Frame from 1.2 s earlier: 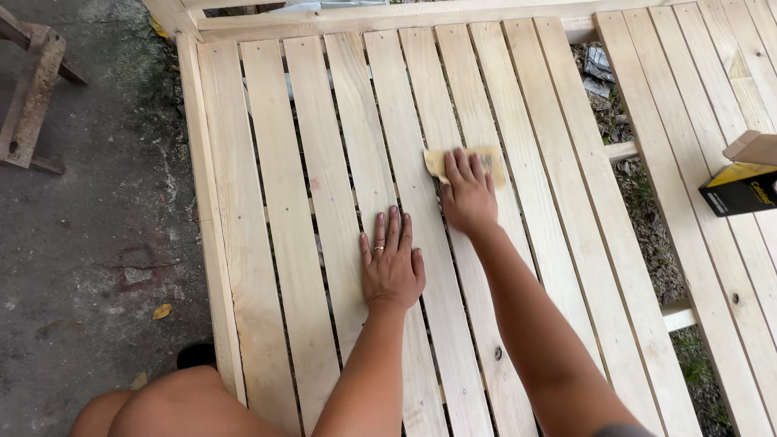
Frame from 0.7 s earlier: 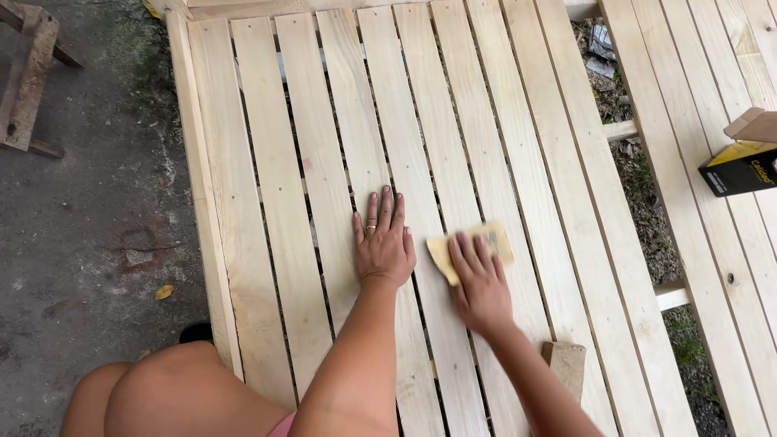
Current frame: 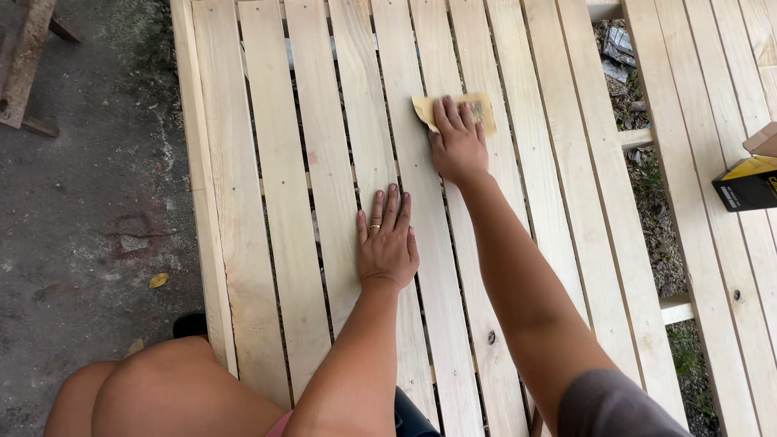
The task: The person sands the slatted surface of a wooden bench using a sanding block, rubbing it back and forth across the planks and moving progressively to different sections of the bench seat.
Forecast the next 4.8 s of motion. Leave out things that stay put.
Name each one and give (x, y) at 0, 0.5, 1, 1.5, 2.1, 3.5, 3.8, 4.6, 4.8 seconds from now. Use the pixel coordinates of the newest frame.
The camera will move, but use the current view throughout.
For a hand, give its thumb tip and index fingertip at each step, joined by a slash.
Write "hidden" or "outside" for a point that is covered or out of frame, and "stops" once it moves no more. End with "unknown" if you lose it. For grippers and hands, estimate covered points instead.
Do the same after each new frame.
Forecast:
yellow sandpaper sheet: (454, 114) (517, 297) (487, 111) (520, 271) (489, 221) (483, 163) (472, 129) (466, 113) (468, 165)
right hand: (435, 135)/(440, 102) (498, 315)/(505, 277) (462, 127)/(472, 94) (500, 291)/(508, 251) (465, 246)/(474, 209) (452, 180)/(467, 147) (443, 150)/(454, 115) (436, 137)/(450, 103) (433, 188)/(451, 151)

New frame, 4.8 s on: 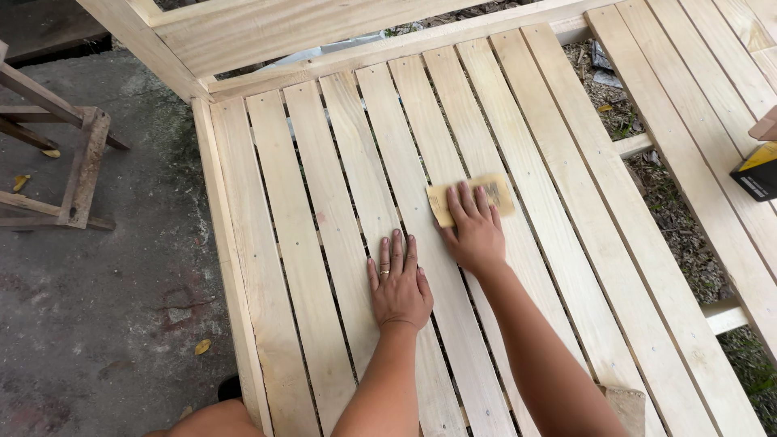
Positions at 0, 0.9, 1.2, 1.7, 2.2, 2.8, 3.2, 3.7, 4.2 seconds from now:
yellow sandpaper sheet: (470, 199) (461, 166) (509, 344) (443, 139) (460, 219) (467, 291) (458, 278) stops
left hand: (418, 271)/(409, 237) (419, 271)/(410, 236) (420, 268)/(411, 233) (422, 273)/(414, 238) (425, 264)/(414, 229) (404, 299)/(395, 261) (388, 252)/(375, 212) (392, 237)/(379, 193) (398, 235)/(384, 191)
right hand: (441, 225)/(452, 188) (429, 187)/(443, 153) (480, 372)/(487, 323) (413, 156)/(426, 125) (428, 245)/(429, 211) (429, 311)/(433, 275) (442, 248)/(454, 206) (456, 250)/(484, 190) unknown

